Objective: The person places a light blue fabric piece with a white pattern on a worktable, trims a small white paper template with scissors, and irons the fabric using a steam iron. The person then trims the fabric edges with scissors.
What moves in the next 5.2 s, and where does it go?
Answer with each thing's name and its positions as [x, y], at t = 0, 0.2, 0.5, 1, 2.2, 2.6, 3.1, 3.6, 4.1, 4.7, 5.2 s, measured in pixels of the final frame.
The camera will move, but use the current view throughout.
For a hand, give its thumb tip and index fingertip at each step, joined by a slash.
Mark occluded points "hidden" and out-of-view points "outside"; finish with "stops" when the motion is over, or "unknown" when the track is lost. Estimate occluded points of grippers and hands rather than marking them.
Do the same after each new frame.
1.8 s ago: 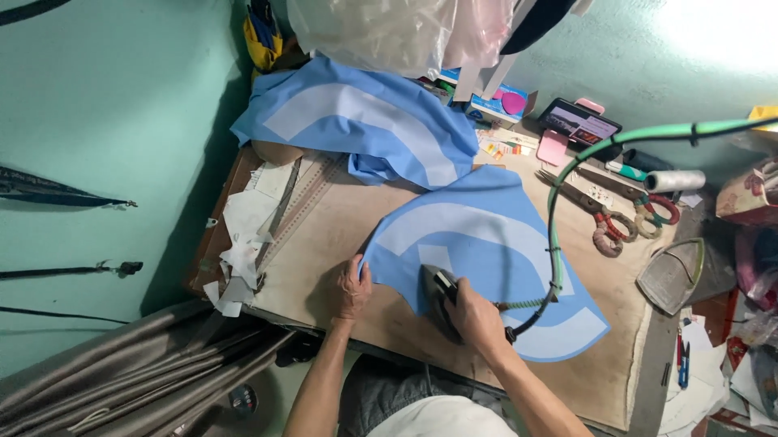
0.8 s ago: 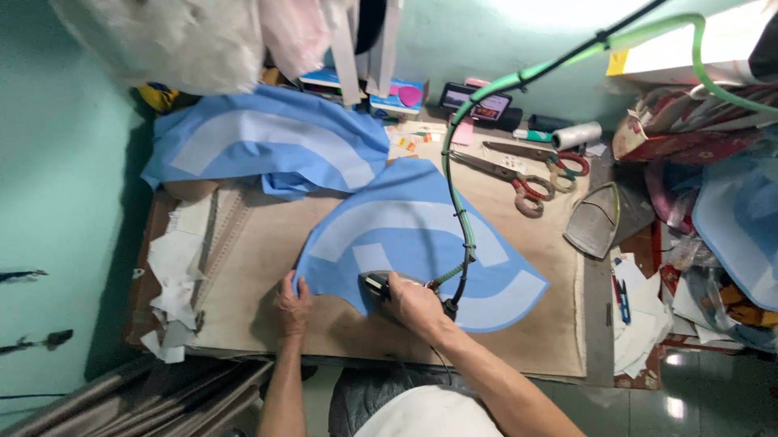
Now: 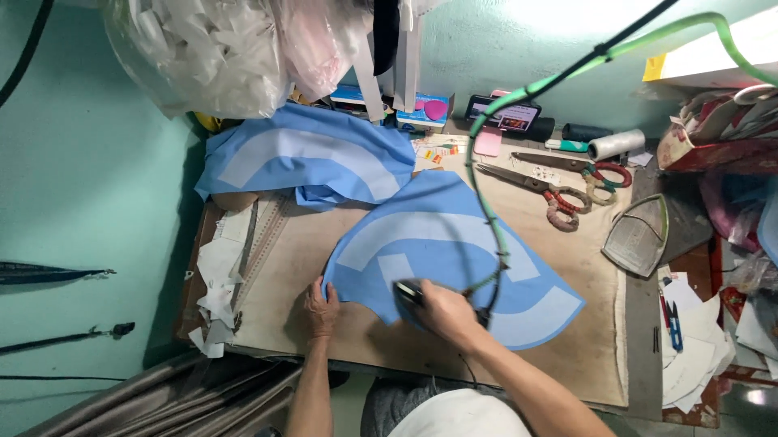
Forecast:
steam iron with green hose: [421, 303] [394, 280] [433, 314] [545, 316] [396, 274] [366, 272] [368, 260] [455, 324] [503, 326] [575, 310] [602, 302]
light blue fabric with two white arcs: [440, 259] [439, 259] [439, 261] [437, 263] [435, 255] [423, 253] [438, 265] [435, 257] [437, 258] [438, 256] [440, 263]
left hand: [329, 282]/[323, 276] [329, 283]/[323, 277] [330, 283]/[323, 276] [330, 282]/[323, 276] [323, 291]/[320, 278] [306, 283]/[298, 273] [303, 283]/[300, 272] [318, 285]/[313, 284] [326, 273]/[313, 273] [324, 273]/[313, 274] [324, 282]/[314, 275]
right hand: [419, 312]/[423, 287] [388, 282]/[396, 265] [433, 317]/[436, 300] [572, 340]/[548, 304] [377, 272]/[390, 266] [343, 276]/[352, 259] [352, 268]/[361, 252] [453, 328]/[461, 321] [515, 336]/[517, 319] [589, 305]/[599, 297] [617, 281]/[619, 277]

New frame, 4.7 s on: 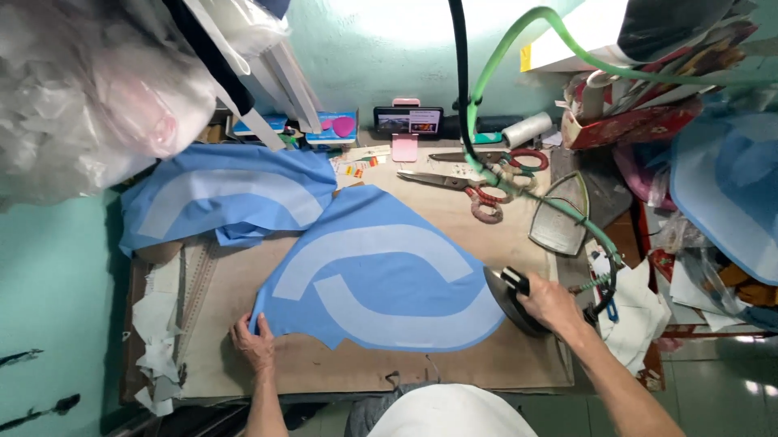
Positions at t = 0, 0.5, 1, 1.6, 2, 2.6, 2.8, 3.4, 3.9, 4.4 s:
steam iron with green hose: [520, 300] [545, 287] [574, 216] [583, 207] stops
light blue fabric with two white arcs: [377, 272] [383, 277] [382, 279] [380, 275] [378, 280] [379, 279] [377, 277] [379, 279] [374, 301] [377, 299]
left hand: [259, 312]/[250, 314] [266, 319]/[257, 313] [268, 330]/[257, 330] [270, 324]/[256, 328] [269, 323]/[262, 326] [269, 326]/[263, 328] [264, 326]/[254, 327] [271, 324]/[270, 325] [265, 351]/[241, 347] [376, 296]/[365, 276]
right hand: [520, 299]/[528, 288] [542, 270]/[546, 265] [565, 201]/[578, 202] [551, 238]/[559, 225] [484, 347]/[474, 337] [498, 340]/[492, 335] [496, 323]/[510, 320] [489, 320]/[509, 317] [488, 354]/[513, 346] [530, 252]/[554, 238]

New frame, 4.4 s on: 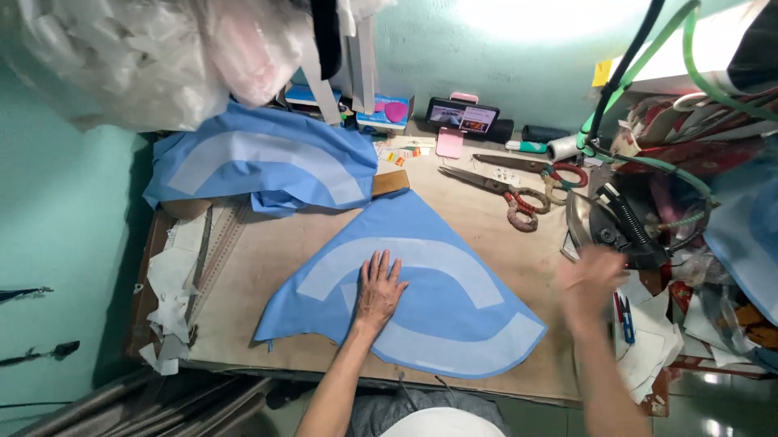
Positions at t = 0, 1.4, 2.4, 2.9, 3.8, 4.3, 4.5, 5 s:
steam iron with green hose: [611, 226] [460, 279] [421, 263] [387, 261] [332, 282] [327, 286] [334, 289] [415, 253]
light blue fabric with two white arcs: [408, 285] [413, 291] [396, 293] [396, 289] [376, 291] [374, 298] [379, 298] [391, 292]
left hand: [408, 283]/[400, 261] [417, 276]/[406, 254] [387, 277]/[369, 259] [333, 301]/[310, 288] [258, 328]/[250, 330] [260, 342]/[252, 334] [262, 343]/[254, 334] [267, 344]/[260, 333]
right hand: [564, 262]/[590, 252] [457, 279]/[468, 266] [414, 268]/[422, 252] [372, 267]/[375, 250] [298, 300]/[314, 284] [300, 303]/[298, 288] [316, 295]/[323, 287] [400, 265]/[408, 252]

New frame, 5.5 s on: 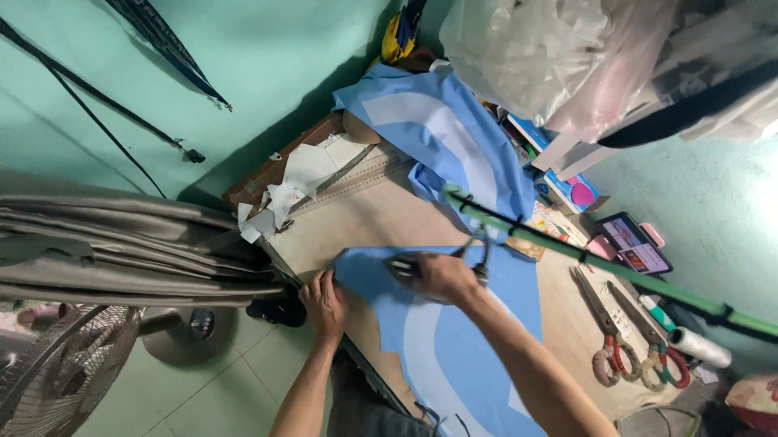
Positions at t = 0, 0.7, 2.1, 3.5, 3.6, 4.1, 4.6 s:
steam iron with green hose: [419, 273] [495, 312] [548, 375] [518, 379] [506, 372] [378, 282] [388, 280]
left hand: [332, 288]/[332, 271] [331, 285]/[335, 272] [331, 287]/[336, 275] [333, 287]/[336, 276] [332, 286]/[335, 276] [346, 274]/[337, 276] [339, 272]/[335, 261]
right hand: [412, 281]/[423, 273] [486, 318]/[504, 312] [547, 354]/[560, 361] [518, 368]/[530, 373] [500, 363]/[515, 366] [376, 274]/[393, 275] [386, 273]/[402, 275]

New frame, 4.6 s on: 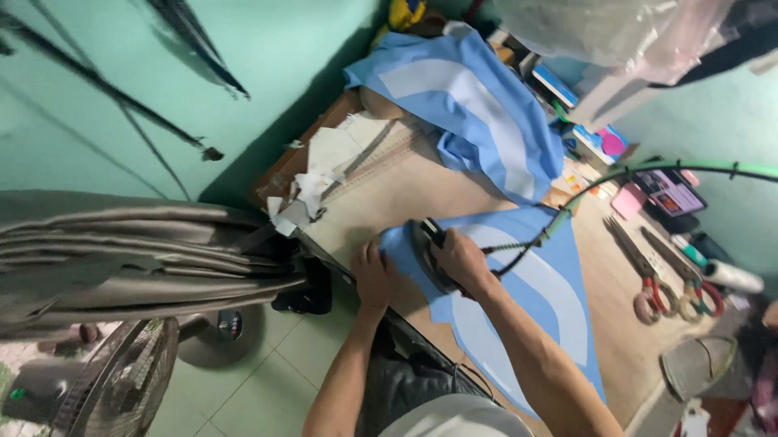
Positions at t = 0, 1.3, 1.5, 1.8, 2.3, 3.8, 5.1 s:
steam iron with green hose: [434, 255] [537, 400] [516, 369] [481, 311] [588, 406] [596, 391] [586, 318]
left hand: [384, 254]/[379, 243] [395, 259]/[384, 250] [397, 259]/[384, 251] [400, 261]/[389, 251] [408, 258]/[396, 252] [405, 258]/[387, 250] [397, 259]/[385, 247]
right hand: [432, 248]/[447, 248] [533, 416]/[546, 405] [506, 379]/[521, 370] [475, 318]/[484, 311] [595, 421]/[590, 405] [602, 383]/[614, 394] [591, 310]/[601, 316]

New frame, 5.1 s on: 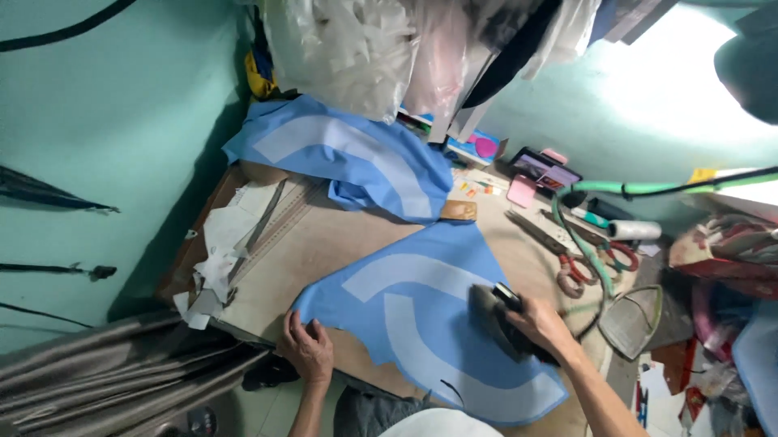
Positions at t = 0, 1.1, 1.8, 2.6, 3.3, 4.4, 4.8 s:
steam iron with green hose: [504, 320] [429, 270] [356, 292] [479, 342] [646, 314] [662, 311] [664, 311]
light blue fabric with two white arcs: [438, 310] [430, 314] [430, 313] [431, 313] [452, 317] stops
left hand: [313, 321]/[298, 313] [307, 322]/[294, 313] [305, 326]/[291, 313] [296, 307]/[289, 305] [340, 379]/[339, 372] [374, 393]/[373, 382] [360, 398]/[355, 392]
right hand: [506, 312]/[517, 314] [427, 269]/[431, 264] [346, 305]/[350, 285] [482, 335]/[487, 332] [654, 289]/[656, 294] [669, 310]/[696, 302] [677, 317]/[692, 305]

